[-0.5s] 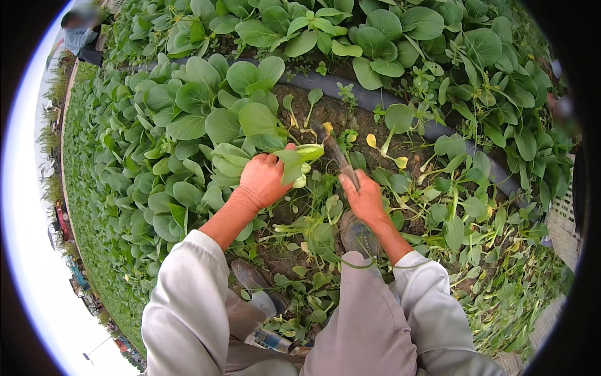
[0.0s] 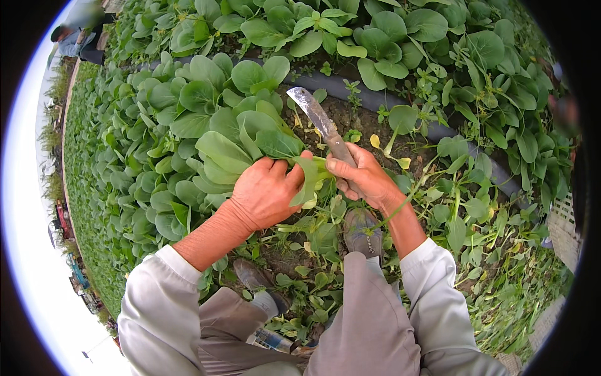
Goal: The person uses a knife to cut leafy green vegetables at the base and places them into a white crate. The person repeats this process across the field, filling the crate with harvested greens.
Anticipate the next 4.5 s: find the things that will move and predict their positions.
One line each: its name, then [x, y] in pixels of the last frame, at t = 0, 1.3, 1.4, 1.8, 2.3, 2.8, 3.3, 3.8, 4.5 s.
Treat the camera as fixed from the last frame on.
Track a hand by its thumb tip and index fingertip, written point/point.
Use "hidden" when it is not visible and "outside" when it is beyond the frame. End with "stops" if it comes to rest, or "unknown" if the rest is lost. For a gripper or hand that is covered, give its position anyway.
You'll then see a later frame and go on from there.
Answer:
curved knife with wooden handle: [326, 130] [297, 72] [297, 90] [288, 125] [328, 148] [316, 142] [317, 156] [297, 77] [182, 161]
bunch of bok choy: [263, 158] [279, 161] [276, 164] [277, 174] [272, 125] [246, 163] [245, 180] [229, 202] [204, 233]
left hand: [292, 189]/[301, 171] [305, 148]/[297, 124] [296, 149]/[293, 130] [297, 157]/[299, 144] [286, 137]/[287, 104] [264, 164]/[267, 149] [266, 187]/[267, 165] [256, 209]/[260, 167] [211, 221]/[203, 196]
right hand: [328, 167]/[330, 158] [305, 129]/[310, 113] [316, 137]/[321, 115] [323, 150]/[329, 129] [331, 163]/[340, 163] [324, 147]/[336, 154] [331, 166]/[343, 169] [307, 140]/[307, 123] [207, 207]/[212, 182]

